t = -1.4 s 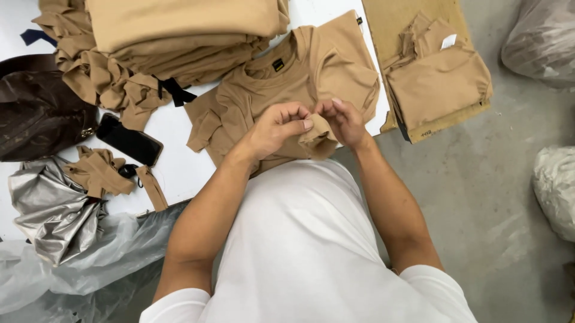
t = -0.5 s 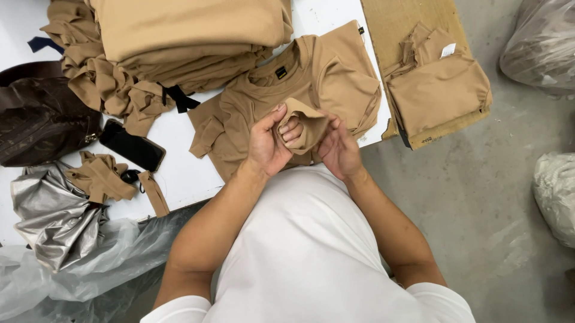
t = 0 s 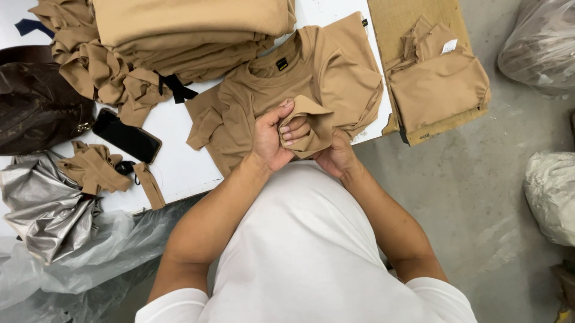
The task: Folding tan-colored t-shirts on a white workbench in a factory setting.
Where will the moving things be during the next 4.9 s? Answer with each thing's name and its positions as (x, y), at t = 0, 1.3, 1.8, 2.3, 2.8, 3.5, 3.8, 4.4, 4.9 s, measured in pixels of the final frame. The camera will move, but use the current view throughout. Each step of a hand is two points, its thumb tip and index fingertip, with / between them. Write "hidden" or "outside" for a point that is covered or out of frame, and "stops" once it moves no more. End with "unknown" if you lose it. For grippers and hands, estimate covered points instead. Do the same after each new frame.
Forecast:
tan fabric cuff band: (307, 126) (320, 125) (340, 116) (338, 111) stops
tan fabric cuff band: (204, 129) (204, 129) (204, 129) (204, 129) (204, 129) (207, 130) (222, 129) (328, 129) (312, 154)
left hand: (291, 105)/(287, 113) (289, 106)/(286, 113) (320, 111)/(312, 113) (317, 105)/(309, 98) (276, 116)/(271, 112) (204, 138)/(198, 138) (229, 135)/(221, 133) (313, 147)/(308, 137) (311, 131)/(311, 134)
right hand: (319, 134)/(309, 127) (360, 136)/(349, 112) (364, 113)/(363, 104) (363, 108)/(363, 96) (329, 127)/(332, 103) (347, 138)/(351, 120) (348, 140)/(333, 131) (362, 132)/(345, 128) (322, 163)/(317, 149)

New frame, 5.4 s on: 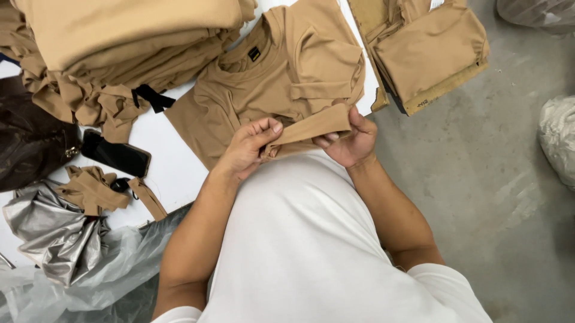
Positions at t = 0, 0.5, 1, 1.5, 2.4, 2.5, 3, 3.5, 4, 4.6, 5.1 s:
tan fabric cuff band: (320, 91) (320, 91) (320, 91) (320, 91) (320, 91) (320, 91) (317, 111) (308, 111) (302, 97) (307, 93) (307, 93)
tan fabric cuff band: (308, 128) (312, 125) (309, 114) (305, 128) (322, 90) (321, 91) (317, 104) (307, 108) (302, 95) (308, 101) (304, 109)
left hand: (279, 123)/(279, 129) (277, 126)/(281, 120) (269, 108)/(277, 92) (273, 106)/(277, 105) (298, 99)/(287, 84) (298, 100)/(288, 82) (293, 109)/(289, 92) (274, 92)/(283, 96) (262, 105)/(275, 101) (281, 98)/(275, 99) (278, 105)/(272, 108)
right hand: (349, 111)/(343, 117) (357, 120)/(348, 114) (354, 117)/(349, 79) (349, 127)/(343, 99) (346, 97)/(350, 71) (341, 98)/(347, 79) (342, 115)/(353, 102) (337, 106)/(338, 98) (340, 102)/(332, 108) (332, 102)/(341, 108) (330, 116)/(337, 122)

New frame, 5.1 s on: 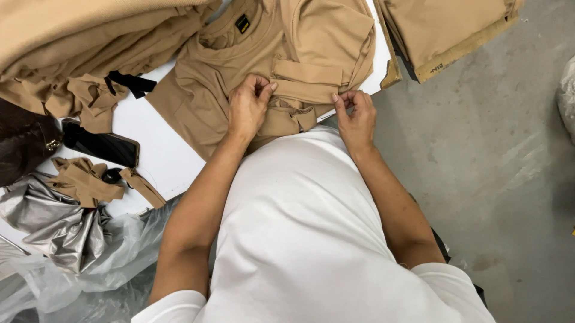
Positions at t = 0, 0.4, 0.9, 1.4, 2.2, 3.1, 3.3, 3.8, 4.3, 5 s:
tan fabric cuff band: (307, 72) (309, 76) (314, 77) (303, 97) (311, 76) (312, 79) (314, 77) (288, 93) (190, 153) (191, 150)
left hand: (273, 87)/(268, 89) (275, 70)/(267, 70) (283, 70)/(277, 69) (267, 88)/(270, 90) (274, 75)/(266, 77) (285, 77)/(273, 72) (289, 78)/(273, 65) (261, 102)/(251, 86) (171, 171)/(169, 167) (150, 203)/(148, 210)
right hand: (333, 98)/(341, 104) (339, 83)/(345, 90) (344, 83)/(347, 86) (333, 112)/(332, 113) (349, 91)/(352, 81) (342, 82)/(350, 83) (338, 79)/(347, 73) (304, 104)/(313, 91) (206, 147)/(205, 150) (223, 150)/(211, 158)

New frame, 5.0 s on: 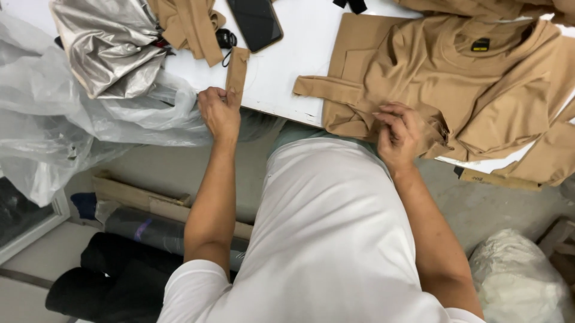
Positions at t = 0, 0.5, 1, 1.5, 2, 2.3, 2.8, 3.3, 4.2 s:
tan fabric cuff band: (328, 89) (328, 89) (328, 89) (328, 89) (328, 89) (328, 89) (318, 83) (329, 89) (385, 98)
narrow tan fabric band: (236, 77) (337, 133) (327, 93) (328, 95) (328, 103) (329, 101) (211, 47) (213, 51) (213, 51)
left hand: (230, 90)/(223, 96) (315, 139)/(319, 123) (304, 90)/(301, 78) (304, 90)/(297, 77) (300, 95)/(295, 86) (299, 96)/(294, 87) (175, 48)/(153, 37) (309, 88)/(306, 71) (401, 119)/(419, 107)
right hand: (385, 117)/(375, 115) (382, 112)/(336, 108) (347, 97)/(359, 94) (354, 97)/(363, 95) (349, 108)/(358, 108) (349, 108)/(359, 106) (323, 80)/(333, 67) (342, 98)/(353, 87) (478, 115)/(509, 111)

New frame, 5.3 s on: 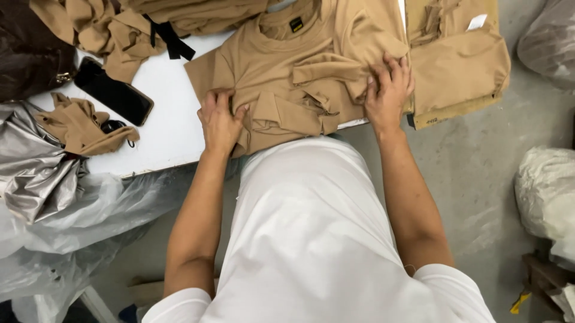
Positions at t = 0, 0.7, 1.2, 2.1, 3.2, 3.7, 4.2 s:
tan fabric cuff band: (331, 70) (317, 75) (284, 101) (292, 111) hidden hidden hidden
bunch of tan fabric cuffs: (296, 112) (296, 117) (290, 122) (293, 123) (293, 122) (293, 116) (285, 149)
left hand: (246, 106)/(235, 91) (269, 110)/(260, 109) (259, 110)/(257, 101) (284, 134)/(279, 128) (262, 125)/(264, 105) (284, 116)/(266, 96) (278, 166)/(280, 109)
right hand: (369, 77)/(369, 67) (333, 76)/(336, 62) (294, 117)/(296, 103) (319, 123)/(325, 117) (307, 131)/(317, 104) (304, 133)/(320, 103) (289, 162)/(288, 139)

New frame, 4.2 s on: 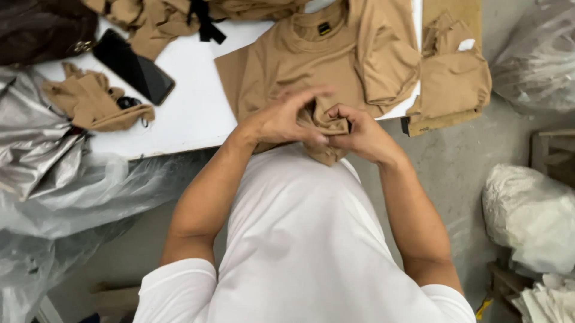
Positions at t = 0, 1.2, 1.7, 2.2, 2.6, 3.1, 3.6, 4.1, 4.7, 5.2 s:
tan t-shirt: (319, 72) (337, 70) (373, 100) (322, 63) (322, 58) (335, 48) (328, 78) (364, 127) (432, 83) (373, 101)
bunch of tan fabric cuffs: (325, 127) (188, 107) (188, 107) (188, 107) (188, 107) (188, 107) (188, 107) (188, 107) (188, 107) hidden
left hand: (324, 140)/(330, 86) (286, 124)/(275, 119) (163, 49)/(180, 58) (265, 130)/(257, 121) (267, 130)/(265, 126) (268, 76)/(266, 69) (285, 90)/(277, 92) outside unknown
right hand: (323, 143)/(324, 121) (413, 91)/(411, 93) outside (314, 135)/(321, 126) (315, 130)/(321, 126) (344, 107)/(341, 117) (440, 90)/(433, 104) (338, 215)/(350, 219) (279, 142)/(281, 136) (314, 161)/(316, 151)

